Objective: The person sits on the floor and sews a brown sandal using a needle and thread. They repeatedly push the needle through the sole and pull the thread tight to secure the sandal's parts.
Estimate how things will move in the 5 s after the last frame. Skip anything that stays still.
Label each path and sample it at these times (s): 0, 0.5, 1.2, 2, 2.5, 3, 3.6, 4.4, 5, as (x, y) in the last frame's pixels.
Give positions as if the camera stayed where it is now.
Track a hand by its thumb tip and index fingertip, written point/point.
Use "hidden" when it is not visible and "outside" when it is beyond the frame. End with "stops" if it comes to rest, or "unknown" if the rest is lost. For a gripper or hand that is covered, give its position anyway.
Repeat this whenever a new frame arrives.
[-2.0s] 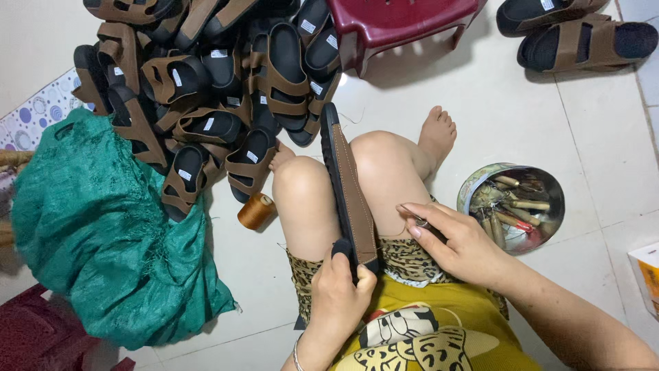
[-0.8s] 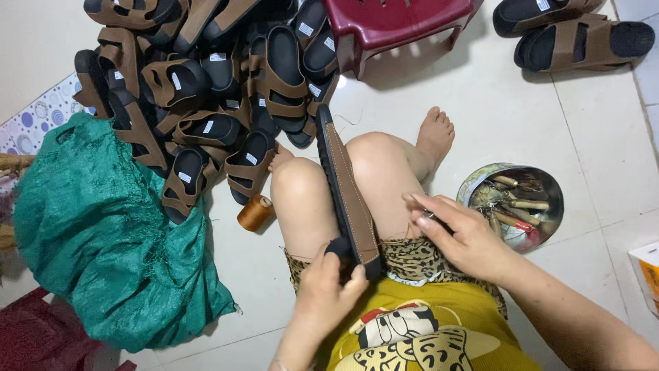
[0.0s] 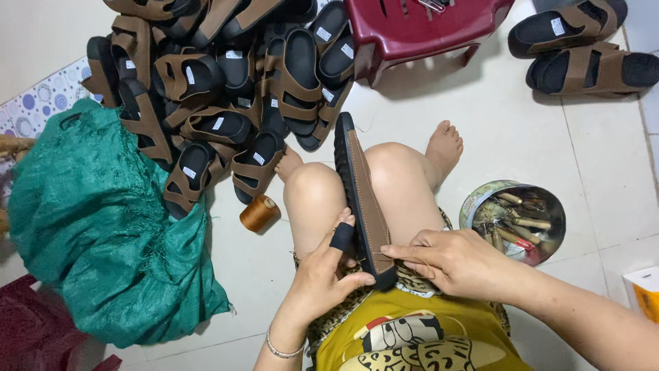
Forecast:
sewing awl needle: (405, 258) (392, 253) (384, 251) (428, 242) (399, 262) (554, 136) (413, 265) (400, 247) (398, 244)
brown sewing thread: hidden hidden (360, 250) (378, 253) (333, 251) (419, 224) (322, 234) (372, 247) (410, 207)
left hand: (372, 278)/(350, 217) (381, 270)/(351, 219) (361, 257)/(360, 249) (347, 267)/(329, 251) (355, 328)/(354, 327) (358, 294)/(365, 308) (246, 200)/(260, 185) (337, 252)/(329, 221) (378, 268)/(355, 218)
right hand: (411, 265)/(385, 251) (412, 268)/(385, 248) (393, 260)/(375, 238) (398, 255)/(396, 257) (374, 275)/(362, 267) (536, 126)/(531, 117) (383, 263)/(373, 267) (412, 260)/(385, 240) (413, 254)/(386, 239)

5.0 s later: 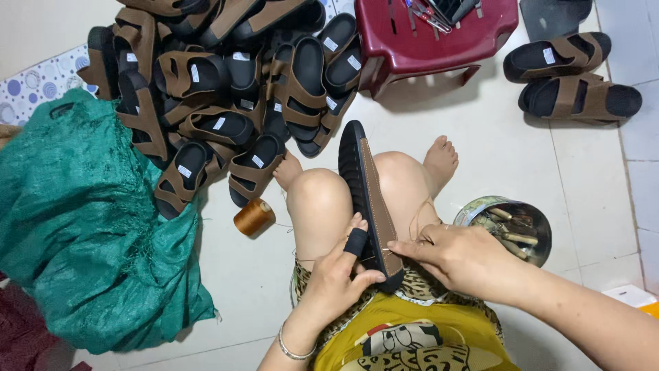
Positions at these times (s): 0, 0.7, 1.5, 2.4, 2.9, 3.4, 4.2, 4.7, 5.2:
sewing awl needle: (404, 251) (388, 249) (445, 238) hidden hidden (414, 261) (402, 241) (400, 244) (376, 235)
brown sewing thread: (416, 216) (416, 216) (385, 248) (383, 244) (366, 243) (333, 245) (414, 206) stops
left hand: (383, 275)/(363, 224) (385, 271)/(358, 220) (355, 258)/(353, 255) (344, 260)/(348, 242) (322, 238)/(341, 233) (246, 207)/(257, 205) (371, 269)/(350, 210) (381, 268)/(362, 221) (383, 262)/(357, 212)
right hand: (417, 261)/(392, 246) (386, 257)/(389, 239) (457, 247)/(426, 222) (408, 224)/(400, 227) (403, 262)/(394, 221) (404, 236)/(394, 265) (418, 250)/(388, 236) (420, 255)/(390, 240) (376, 241)/(381, 224)

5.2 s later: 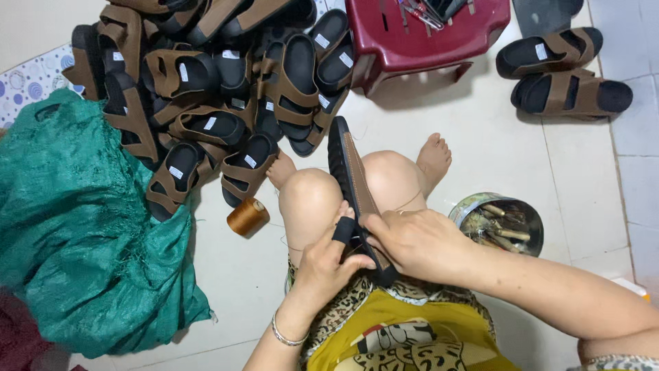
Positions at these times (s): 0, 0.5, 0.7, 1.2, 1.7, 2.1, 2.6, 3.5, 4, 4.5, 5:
sewing awl needle: (369, 237) (376, 240) (422, 238) (395, 245) (369, 239) (391, 240) (438, 232) (414, 312) (454, 203) (454, 207) (423, 244)
brown sewing thread: (409, 201) (351, 243) (386, 242) (361, 251) (357, 251) (368, 246) (384, 243) (379, 259) (384, 231) (387, 231) (376, 238)
left hand: (375, 263)/(349, 214) (345, 246)/(336, 256) (360, 252)/(359, 233) (356, 259)/(346, 228) (361, 258)/(344, 224) (361, 251)/(350, 210) (339, 250)/(327, 223) (329, 257)/(321, 233) (308, 248)/(298, 259) (353, 263)/(346, 261) (365, 264)/(334, 272)
right hand: (368, 243)/(373, 225) (385, 251)/(372, 226) (437, 245)/(402, 229) (403, 252)/(379, 240) (390, 250)/(381, 238) (405, 253)/(372, 225) (421, 241)/(420, 255) (420, 328)/(420, 333) (427, 198)/(427, 195) (426, 199)/(422, 184) (398, 247)/(386, 258)

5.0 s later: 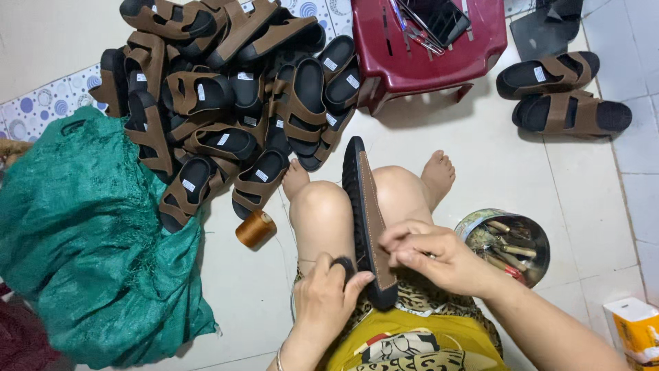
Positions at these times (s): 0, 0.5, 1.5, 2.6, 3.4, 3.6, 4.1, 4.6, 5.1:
sewing awl needle: (424, 255) (479, 186) (398, 250) (390, 247) (380, 243) (383, 245) (383, 245) (468, 227) (401, 245)
brown sewing thread: (379, 247) (387, 234) (402, 208) (402, 208) (402, 208) (363, 263) (356, 260) (386, 237) (367, 257)
left hand: (370, 276)/(339, 283) (333, 307)/(348, 300) (385, 278)/(361, 226) (385, 275)/(353, 232) (386, 278)/(362, 224) (354, 273)/(348, 273) (353, 291)/(356, 287) (340, 251)/(337, 233) (366, 263)/(357, 233)
right hand: (400, 257)/(390, 269) (459, 178)/(466, 149) (416, 265)/(388, 245) (402, 253)/(385, 238) (385, 250)/(387, 235) (391, 255)/(384, 234) (392, 256)/(384, 233) (475, 232)/(448, 203) (413, 253)/(385, 240)

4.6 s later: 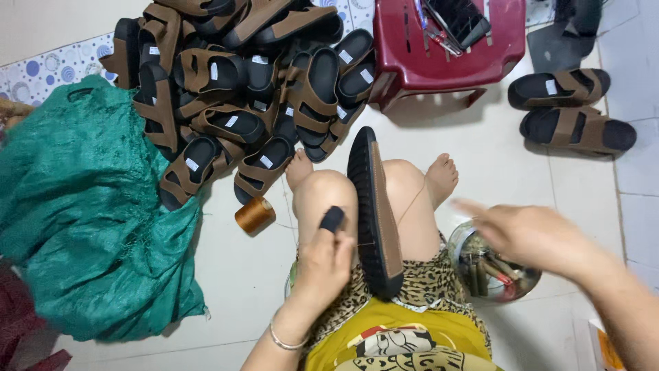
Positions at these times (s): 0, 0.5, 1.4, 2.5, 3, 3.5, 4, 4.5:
sewing awl needle: (472, 227) (405, 238) (386, 235) (397, 240) (390, 237) (470, 235) (448, 266) (444, 251)
brown sewing thread: (393, 227) (376, 243) (365, 236) (379, 239) (377, 241) (408, 233) (420, 241) (434, 241)
left hand: (345, 239)/(342, 221) (369, 252)/(363, 221) (355, 240)/(351, 225) (375, 256)/(364, 227) (372, 251)/(371, 217) (348, 243)/(340, 215) (396, 268)/(362, 228) (380, 265)/(363, 232)
right hand: (479, 232)/(454, 202) (416, 247)/(390, 232) (391, 243)/(386, 219) (413, 255)/(388, 233) (392, 245)/(383, 216) (465, 241)/(447, 200) (433, 284)/(433, 279) (419, 255)/(416, 264)

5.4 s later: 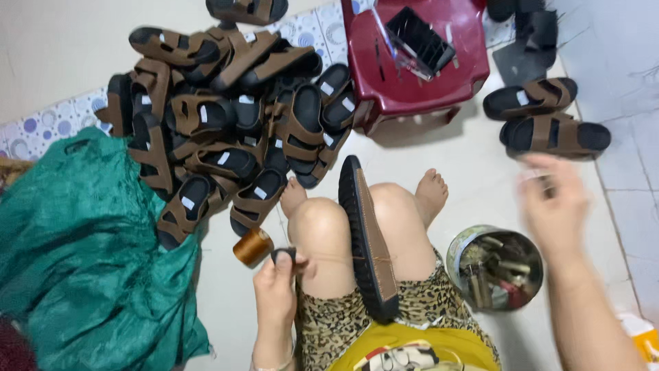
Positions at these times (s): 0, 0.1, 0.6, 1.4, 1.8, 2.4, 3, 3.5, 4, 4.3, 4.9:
sewing awl needle: (546, 184) (445, 222) (403, 258) (394, 253) (391, 254) (372, 245) (383, 250) (434, 246) (416, 285) (411, 237) (412, 264)
brown sewing thread: (355, 258) (365, 252) (328, 237) (399, 208) (399, 208) (399, 208) (365, 252) (392, 240) (399, 248) (386, 248) (367, 247)
left hand: (283, 254)/(298, 259) (271, 248)/(299, 258) (236, 241)/(251, 253) (364, 276)/(351, 232) (370, 274)/(358, 245) (373, 268)/(351, 227) (361, 267)/(357, 265) (391, 284)/(353, 274) (401, 297)/(366, 277) (404, 294)/(364, 289) (283, 257)/(303, 251)
right hand: (527, 178)/(526, 162) (431, 229)/(424, 203) (395, 234)/(386, 261) (404, 265)/(378, 249) (408, 266)/(381, 251) (374, 251)/(370, 235) (393, 258)/(381, 242) (414, 258)/(427, 273) (403, 297)/(397, 297) (399, 232)/(399, 231) (405, 269)/(401, 265)

